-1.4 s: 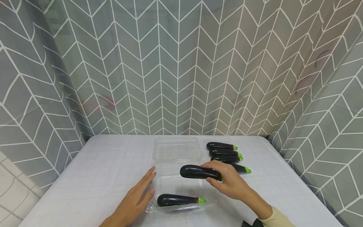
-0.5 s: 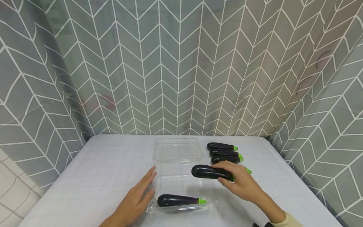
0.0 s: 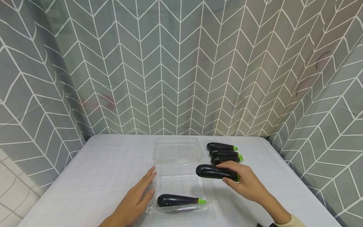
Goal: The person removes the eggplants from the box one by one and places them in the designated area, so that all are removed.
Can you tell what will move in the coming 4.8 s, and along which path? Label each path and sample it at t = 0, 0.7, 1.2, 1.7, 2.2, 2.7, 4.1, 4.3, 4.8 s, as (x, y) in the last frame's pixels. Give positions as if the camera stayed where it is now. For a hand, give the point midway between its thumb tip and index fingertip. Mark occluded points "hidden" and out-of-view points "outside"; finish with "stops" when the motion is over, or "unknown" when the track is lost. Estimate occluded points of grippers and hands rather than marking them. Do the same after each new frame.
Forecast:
dark purple eggplant with green stem: (218, 172) (225, 172) (227, 173) (231, 174) (234, 175) (235, 176) (237, 178) stops
right hand: (220, 176) (228, 176) (230, 177) (233, 176) (237, 178) (238, 178) (237, 177) (234, 176) (225, 179)

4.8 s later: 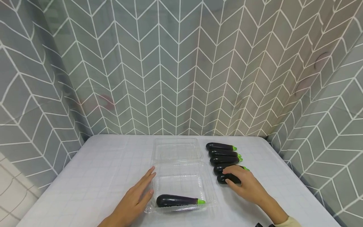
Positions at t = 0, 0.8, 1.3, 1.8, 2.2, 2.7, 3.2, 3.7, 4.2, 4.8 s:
dark purple eggplant with green stem: (179, 201) (179, 201) (179, 201) (179, 201) (180, 199) (180, 197) (180, 195) (180, 193) (183, 184) (188, 178)
right hand: (225, 179) (195, 186) (180, 196) (177, 199) (176, 200) (177, 199) (177, 198) (177, 194) (180, 185) (186, 179)

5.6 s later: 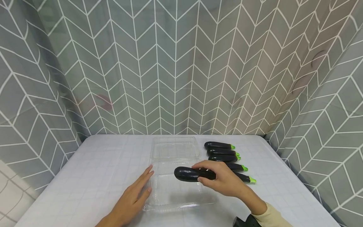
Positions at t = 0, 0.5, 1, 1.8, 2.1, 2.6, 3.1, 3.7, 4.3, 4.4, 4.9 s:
dark purple eggplant with green stem: (197, 175) (207, 173) (217, 174) (228, 177) (231, 177) (235, 178) (237, 181) (238, 185) (237, 188) stops
right hand: (195, 176) (206, 174) (216, 175) (226, 177) (230, 178) (235, 180) (237, 183) (238, 187) stops

